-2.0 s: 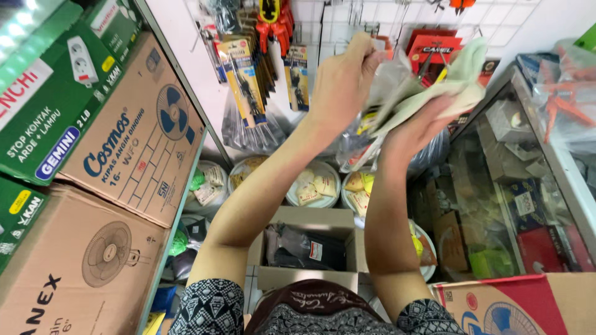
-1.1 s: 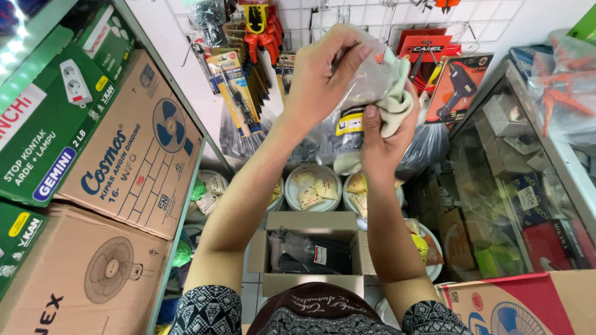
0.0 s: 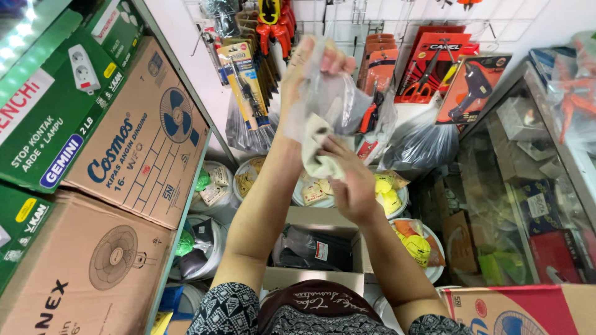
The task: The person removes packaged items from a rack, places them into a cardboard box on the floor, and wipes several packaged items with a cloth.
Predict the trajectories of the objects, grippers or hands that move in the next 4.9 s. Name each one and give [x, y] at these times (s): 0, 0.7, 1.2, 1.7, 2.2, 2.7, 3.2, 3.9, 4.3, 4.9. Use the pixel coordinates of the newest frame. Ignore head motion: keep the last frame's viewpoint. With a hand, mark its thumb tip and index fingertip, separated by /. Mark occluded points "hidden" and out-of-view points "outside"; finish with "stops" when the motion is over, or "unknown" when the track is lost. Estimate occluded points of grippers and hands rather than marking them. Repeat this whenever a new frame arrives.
pale green wiping cloth: [320, 149] [316, 125] [341, 115] [349, 123] [354, 127] [406, 111] [323, 131] [313, 110] [333, 95] [368, 96]
clear bag of screws with yellow label: [331, 102] [309, 162] [315, 122] [306, 120] [315, 126] [336, 137] [350, 105] [325, 168] [330, 161] [336, 141]
left hand: [312, 58]/[312, 60] [337, 93]/[339, 106] [300, 59]/[311, 82] [281, 54]/[289, 81] [287, 66]/[297, 82] [316, 102]/[333, 101] [307, 91]/[335, 88] [334, 110]/[343, 106] [332, 116]/[341, 102] [322, 114]/[334, 101]
right hand: [337, 168]/[331, 148] [332, 96]/[343, 100] [337, 146]/[335, 123] [342, 150]/[337, 137] [355, 154]/[368, 135] [412, 101]/[427, 89] [326, 167]/[327, 149] [325, 115]/[332, 81] [360, 94]/[352, 83] [381, 105]/[383, 78]

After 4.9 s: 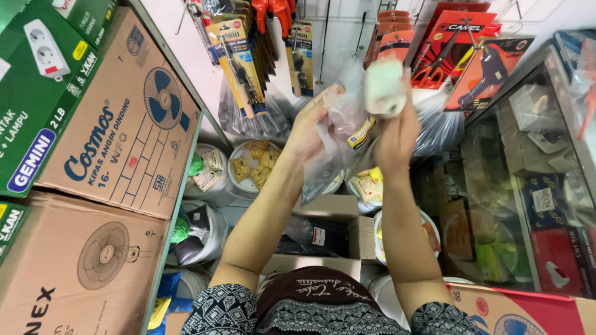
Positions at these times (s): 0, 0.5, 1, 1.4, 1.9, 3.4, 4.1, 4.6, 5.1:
pale green wiping cloth: [384, 88] [333, 145] [316, 176] [358, 124] [342, 144] [343, 113] [314, 153] [126, 1] outside
clear bag of screws with yellow label: [343, 135] [315, 95] [327, 93] [327, 98] [320, 116] [283, 156] [197, 157] hidden hidden
left hand: [330, 104]/[344, 89] [283, 60]/[301, 47] [284, 61]/[300, 46] [302, 82]/[319, 75] [292, 74]/[299, 75] [287, 62]/[291, 87] [234, 3]/outside unknown
right hand: [398, 100]/[402, 68] [348, 150]/[352, 125] [331, 178]/[324, 156] [373, 137]/[359, 108] [324, 147]/[368, 116] [340, 146]/[336, 153] [300, 83]/[293, 30] outside outside

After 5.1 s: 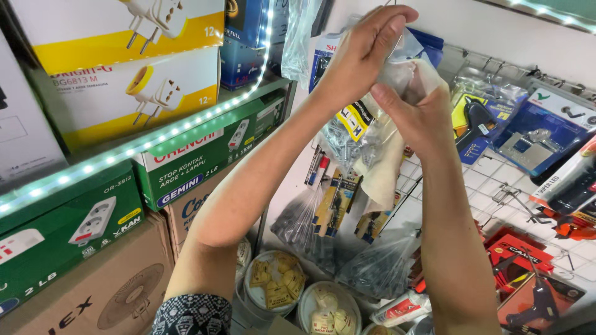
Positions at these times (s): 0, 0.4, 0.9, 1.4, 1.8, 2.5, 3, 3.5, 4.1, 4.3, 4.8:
pale green wiping cloth: [391, 154] [378, 117] [343, 94] [350, 84] [352, 88] [343, 117] [336, 135] [337, 232] outside outside outside
clear bag of screws with yellow label: [359, 126] [343, 87] [315, 48] [315, 40] [312, 36] [282, 32] [282, 32] [282, 32] hidden hidden hidden
left hand: [398, 24]/[410, 15] [372, 10]/outside outside outside outside [322, 84]/[318, 47] [321, 120]/[319, 83] [338, 245]/[336, 212] outside outside outside
right hand: [378, 89]/[387, 78] [373, 52]/[372, 51] outside outside outside [359, 41]/[373, 33] [348, 80]/[362, 64] [350, 234]/[353, 214] outside outside outside

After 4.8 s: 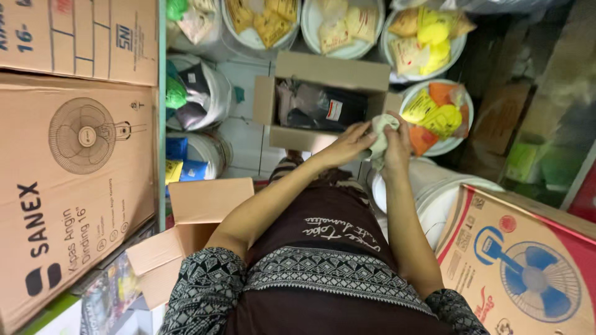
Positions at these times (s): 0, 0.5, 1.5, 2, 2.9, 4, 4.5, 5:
pale green wiping cloth: [382, 135] [336, 118] [313, 109] [300, 96] [336, 117] [346, 122] [347, 121] [340, 117]
bunch of clear packets of long black items: [321, 106] [321, 106] [321, 106] [307, 79] [320, 82] [331, 89] stops
left hand: [370, 138]/[366, 124] [329, 115]/[326, 110] [291, 76]/[289, 74] [287, 83]/[286, 74] [319, 103]/[320, 87] [343, 107]/[343, 102] [326, 98]/[332, 100] [323, 101]/[329, 99]
right hand: [387, 129]/[388, 114] [339, 106]/[337, 102] [312, 91]/[311, 89] [297, 80]/[296, 81] [339, 99]/[336, 102] [348, 105]/[343, 103] [347, 107]/[347, 102] [338, 103]/[335, 89]

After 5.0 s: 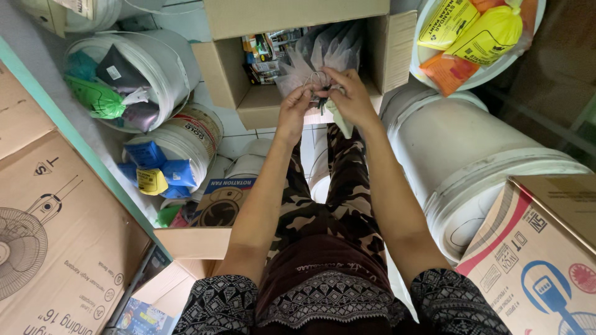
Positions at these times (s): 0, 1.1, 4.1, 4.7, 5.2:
pale green wiping cloth: [339, 116] [383, 135] hidden hidden hidden
bunch of clear packets of long black items: [319, 63] [347, 96] hidden hidden hidden
left hand: [309, 90]/[319, 86] [303, 105]/[311, 122] unknown
right hand: [334, 92]/[324, 69] [400, 117]/[392, 86] unknown

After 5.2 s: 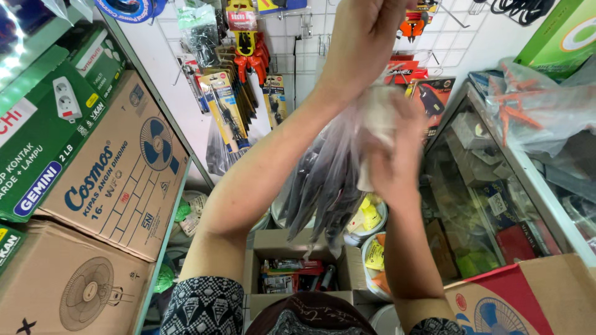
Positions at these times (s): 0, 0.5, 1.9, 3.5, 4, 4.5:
pale green wiping cloth: [377, 121] [369, 123] [394, 81] outside [503, 15] [360, 165]
bunch of clear packets of long black items: [331, 167] [323, 159] [324, 185] [358, 150] [354, 162] [334, 132]
left hand: outside/[390, 12] outside/[367, 7] [373, 56]/[372, 73] outside outside outside
right hand: [379, 139]/[391, 105] [372, 153]/[382, 121] [402, 35]/[399, 46] outside [479, 27]/outside [363, 178]/[359, 168]

